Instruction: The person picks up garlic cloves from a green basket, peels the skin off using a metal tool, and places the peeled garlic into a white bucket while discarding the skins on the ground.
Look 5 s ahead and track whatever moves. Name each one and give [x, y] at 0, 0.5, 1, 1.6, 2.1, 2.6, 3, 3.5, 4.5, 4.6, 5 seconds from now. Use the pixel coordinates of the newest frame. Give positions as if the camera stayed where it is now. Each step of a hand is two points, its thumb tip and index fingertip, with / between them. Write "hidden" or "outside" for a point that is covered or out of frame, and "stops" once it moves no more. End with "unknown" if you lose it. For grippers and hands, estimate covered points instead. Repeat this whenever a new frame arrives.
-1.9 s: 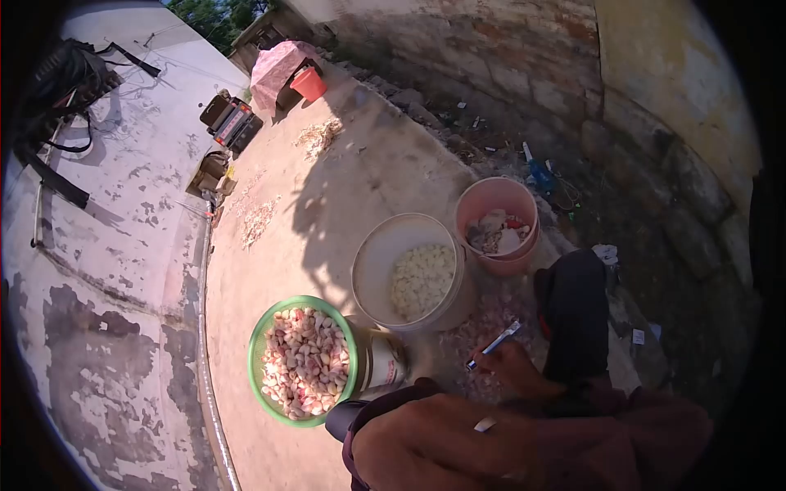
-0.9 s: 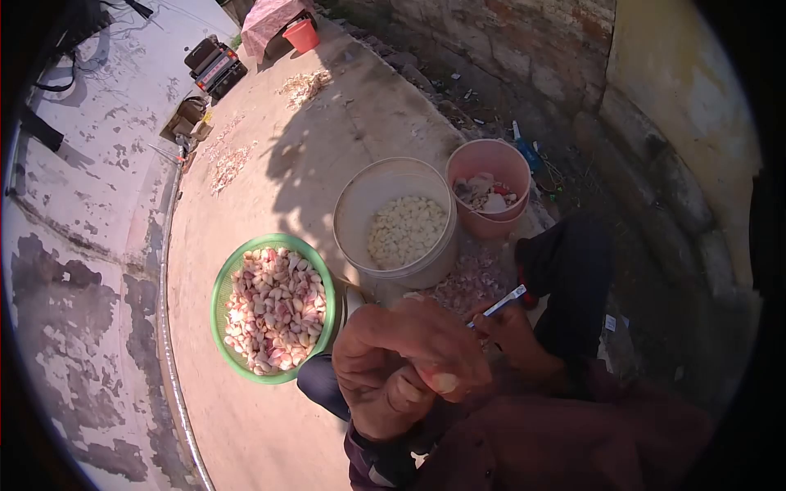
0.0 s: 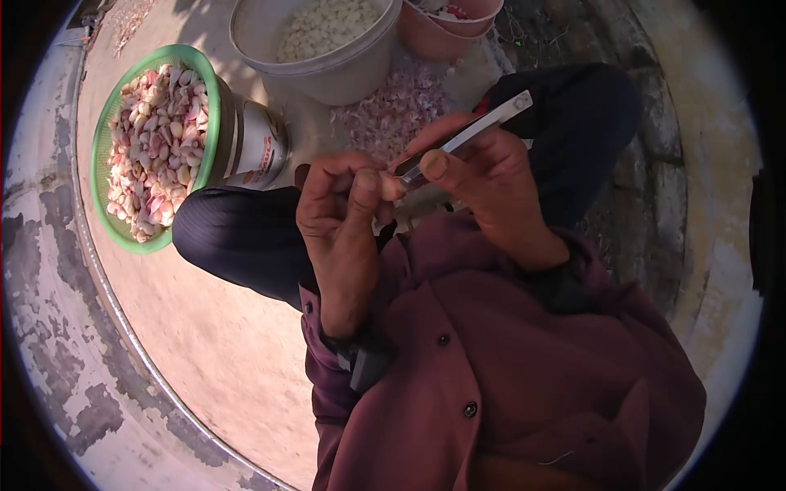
metal peeling tweezers: [467, 135] [446, 120] [461, 122] [456, 136] [459, 132] [447, 137] [461, 127] [486, 96] [431, 227] [428, 205] [425, 166]
garlic clove: [392, 187] [374, 159] [373, 173] [400, 186] [381, 179] [396, 181] [392, 161] [380, 186] [367, 162] [340, 139] hidden
left hand: [370, 170]/[372, 170] [354, 161]/[356, 141] [385, 183]/[372, 156] [402, 197]/[392, 163] [389, 188]/[369, 170] [406, 196]/[382, 174] [377, 173]/[376, 153] [380, 173]/[387, 166] [350, 159]/[360, 158] [317, 137]/[329, 135] outside
right hand: [437, 163]/[417, 149] [425, 125]/[408, 125] [434, 129]/[428, 125] [423, 164]/[416, 156] [440, 135]/[429, 134] [441, 141]/[423, 145] [435, 142]/[425, 137] [459, 106]/[455, 100] [406, 260]/[397, 244] [414, 259]/[403, 244] [405, 198]/[400, 191]

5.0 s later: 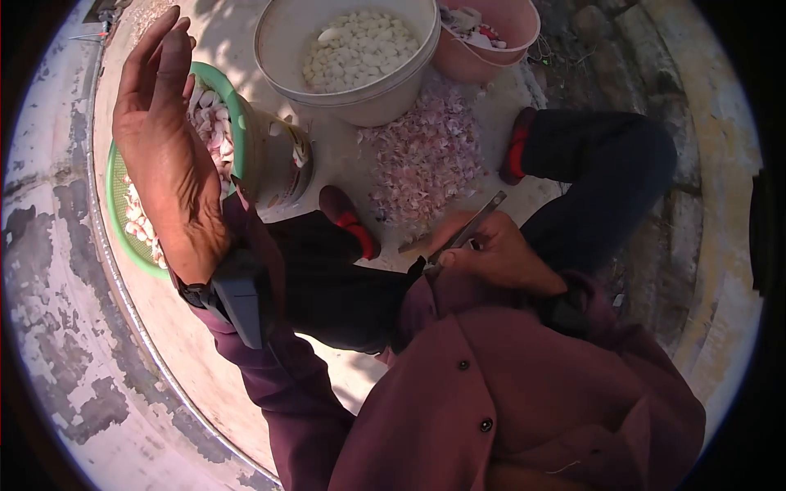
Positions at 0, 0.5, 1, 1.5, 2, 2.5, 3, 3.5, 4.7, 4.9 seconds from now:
metal peeling tweezers: [465, 231] [451, 212] [455, 221] [457, 224] [515, 200] [519, 212] [517, 232] [515, 214] [512, 213] [531, 199]
handful of garlic cloves: hidden [182, 170] [133, 208] [128, 226] [415, 252] [430, 264] [418, 266] [417, 260] [419, 259] [412, 255]
garlic clove: hidden hidden hidden hidden [434, 224] [453, 240] [454, 257] [458, 245] [450, 237] [444, 231]
left hand: [175, 27]/[175, 15] [173, 179]/[159, 165] [123, 198]/[126, 189] [106, 204]/[114, 196] [418, 220]/[431, 212] [447, 238]/[451, 226] [445, 240]/[442, 247] [436, 231]/[441, 235] [440, 234]/[438, 230] [431, 232]/[428, 229]
right hand: [444, 263]/[439, 254] [430, 241]/[425, 237] [435, 248]/[429, 242] [437, 249]/[430, 242] [485, 224]/[473, 203] [482, 238]/[478, 212] [479, 260]/[476, 234] [499, 219]/[484, 215] [490, 224]/[474, 213] [515, 200]/[495, 195]

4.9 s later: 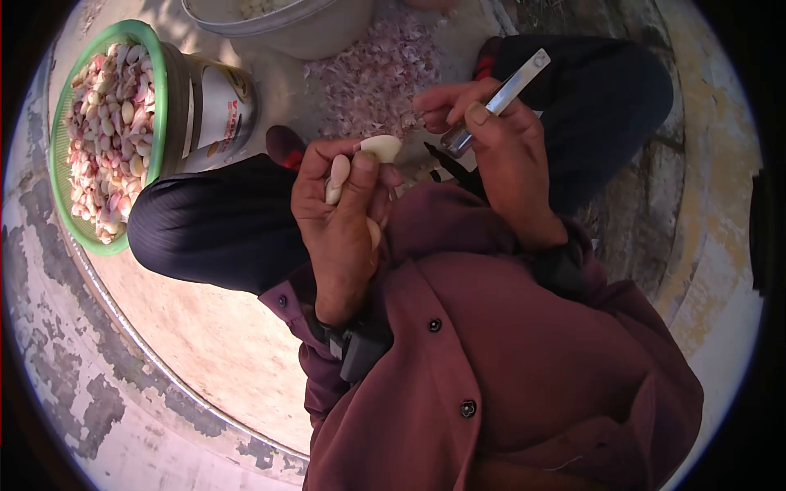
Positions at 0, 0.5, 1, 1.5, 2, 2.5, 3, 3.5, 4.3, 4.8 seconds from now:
metal peeling tweezers: [496, 102] [417, 82] [402, 90] [389, 98] hidden [449, 66] [438, 145] [429, 137] [435, 175] [437, 187]
handful of garlic cloves: [340, 182] [325, 176] [257, 201] [312, 182] [305, 181] [342, 173] [364, 184] [359, 186] hidden hidden
garlic clove: [381, 149] [375, 132] [368, 134] [354, 148] [429, 4] hidden hidden hidden hidden hidden
garlic clove: hidden hidden hidden hidden hidden [344, 158] [371, 165] [366, 172] hidden hidden
left hand: [363, 150]/[360, 148] [357, 149]/[354, 152] [265, 157]/[271, 163] [353, 160]/[343, 160] [326, 154]/[331, 161] [358, 160]/[367, 158] [376, 167]/[382, 163] [373, 169]/[380, 174] [370, 185]/[371, 173] [365, 194]/[370, 180]
right hand: [475, 102]/[447, 99] [386, 117]/[376, 132] [376, 112]/[371, 121] [358, 128]/[360, 135] outside [416, 33]/[370, 55] [403, 170]/[391, 148] [401, 169]/[387, 138] [386, 205]/[375, 176] [388, 214]/[382, 181]

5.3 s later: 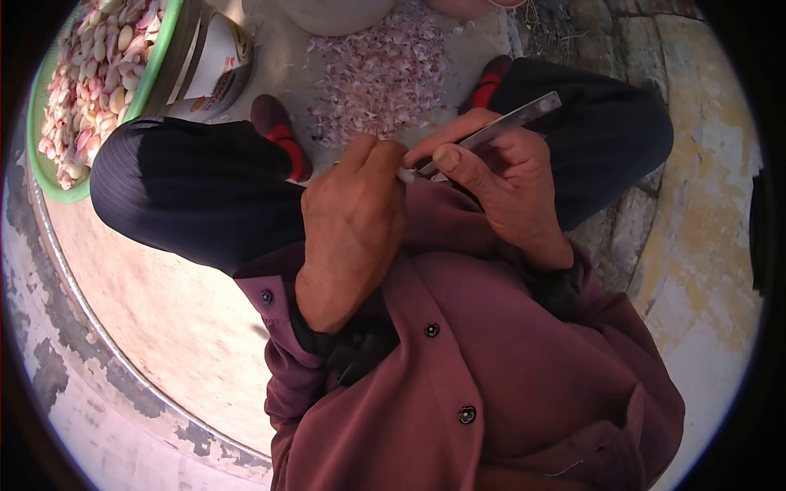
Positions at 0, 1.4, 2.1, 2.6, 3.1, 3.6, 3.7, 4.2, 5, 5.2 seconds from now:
metal peeling tweezers: [489, 133] [483, 120] [486, 112] [489, 119] [484, 113] [473, 123] [468, 126] [491, 95] [482, 95] [482, 100]
handful of garlic cloves: hidden [372, 178] [357, 174] [370, 176] [360, 163] outside [239, 41] [337, 155] [349, 205] [344, 170]
garlic clove: [405, 176] [398, 144] [389, 142] [414, 147] [393, 136] hidden hidden hidden hidden hidden
garlic clove: hidden hidden hidden hidden hidden hidden hidden [338, 104] [390, 126] [386, 124]
left hand: [391, 177]/[399, 159] [393, 156]/[386, 135] [402, 154]/[388, 134] [415, 157]/[407, 132] [384, 132]/[380, 115] unknown
right hand: [433, 173]/[427, 157] [449, 128]/[430, 115] [468, 106]/[440, 104] [487, 114]/[453, 111] [456, 118]/[434, 114] [453, 148]/[432, 160] [443, 145]/[424, 157] [448, 104]/[433, 89] [453, 94]/[432, 94] [449, 104]/[428, 99]

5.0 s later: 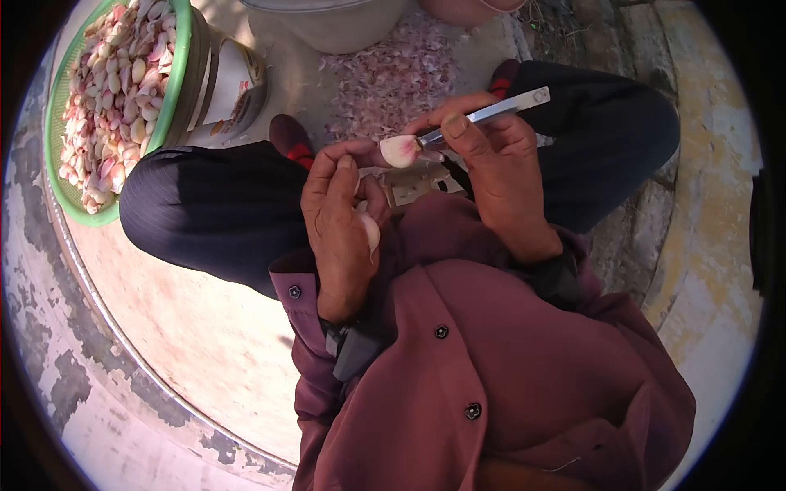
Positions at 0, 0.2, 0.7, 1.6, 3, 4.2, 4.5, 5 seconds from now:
metal peeling tweezers: [483, 117] [483, 121] [476, 117] [471, 137] [491, 150] [508, 118] [524, 118] [504, 117]
handful of garlic cloves: [367, 226] [360, 195] [365, 218] [382, 208] [385, 196] [399, 236] [319, 172] [290, 61]
garlic clove: [399, 151] [395, 150] [370, 159] [401, 182] [409, 172] [412, 155] [306, 44] hidden
left hand: [348, 156]/[372, 144] [374, 167]/[367, 146] [371, 173]/[374, 154] [402, 192]/[406, 157] [413, 179]/[407, 160] [419, 165]/[417, 146] [298, 53]/[321, 33] [302, 6]/outside
right hand: [455, 118]/[436, 119] [452, 129]/[432, 124] [446, 126]/[436, 119] [431, 159]/[418, 155] [450, 164]/[440, 150] [515, 118]/[481, 116] [537, 120]/[510, 129] [503, 115]/[483, 123]

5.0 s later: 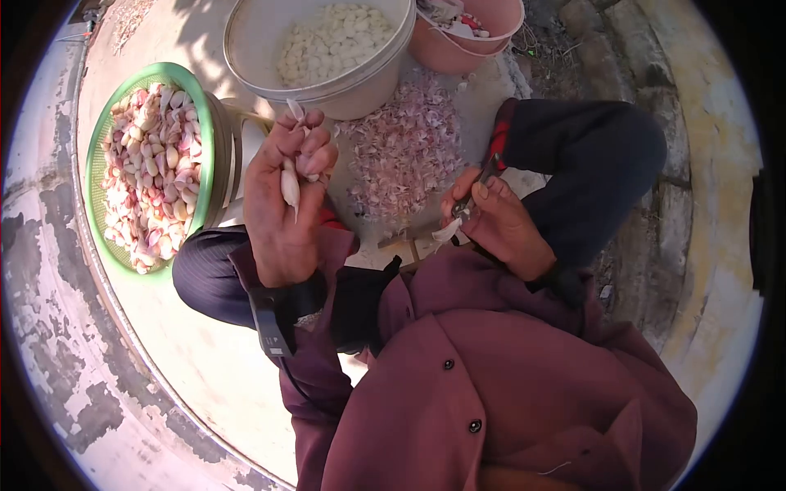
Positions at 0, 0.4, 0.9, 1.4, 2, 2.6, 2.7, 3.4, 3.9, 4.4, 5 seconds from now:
metal peeling tweezers: [476, 187] [447, 196] [444, 239] [454, 227] [465, 205] [459, 219] [456, 220] [453, 211] [452, 198] [449, 209] [449, 187]
handful of garlic cloves: [293, 174] [365, 285] [377, 309] [384, 313] [385, 301] hidden hidden hidden [198, 172] [346, 202] [373, 244]
garlic clove: hidden [359, 233] [385, 253] [398, 260] [399, 252] [398, 250] [397, 255] [399, 239] [164, 34] hidden hidden
left hand: [293, 129]/[303, 111] [351, 231]/[361, 219] [365, 243]/[379, 237] [380, 248]/[388, 246] [407, 256]/[402, 238] [404, 263]/[390, 245] [402, 264]/[392, 246] [407, 250]/[394, 223] [136, 65]/[156, 30] [307, 181]/[332, 171] [389, 235]/[376, 214]
right hand: [475, 185]/[459, 195] [423, 208]/[412, 199] [406, 265]/[401, 240] [420, 252]/[413, 237] [440, 215]/[430, 203] [435, 238]/[425, 225] [429, 240]/[419, 226] [435, 220]/[421, 223] [439, 207]/[427, 214] [419, 233]/[412, 229] [423, 198]/[417, 193]

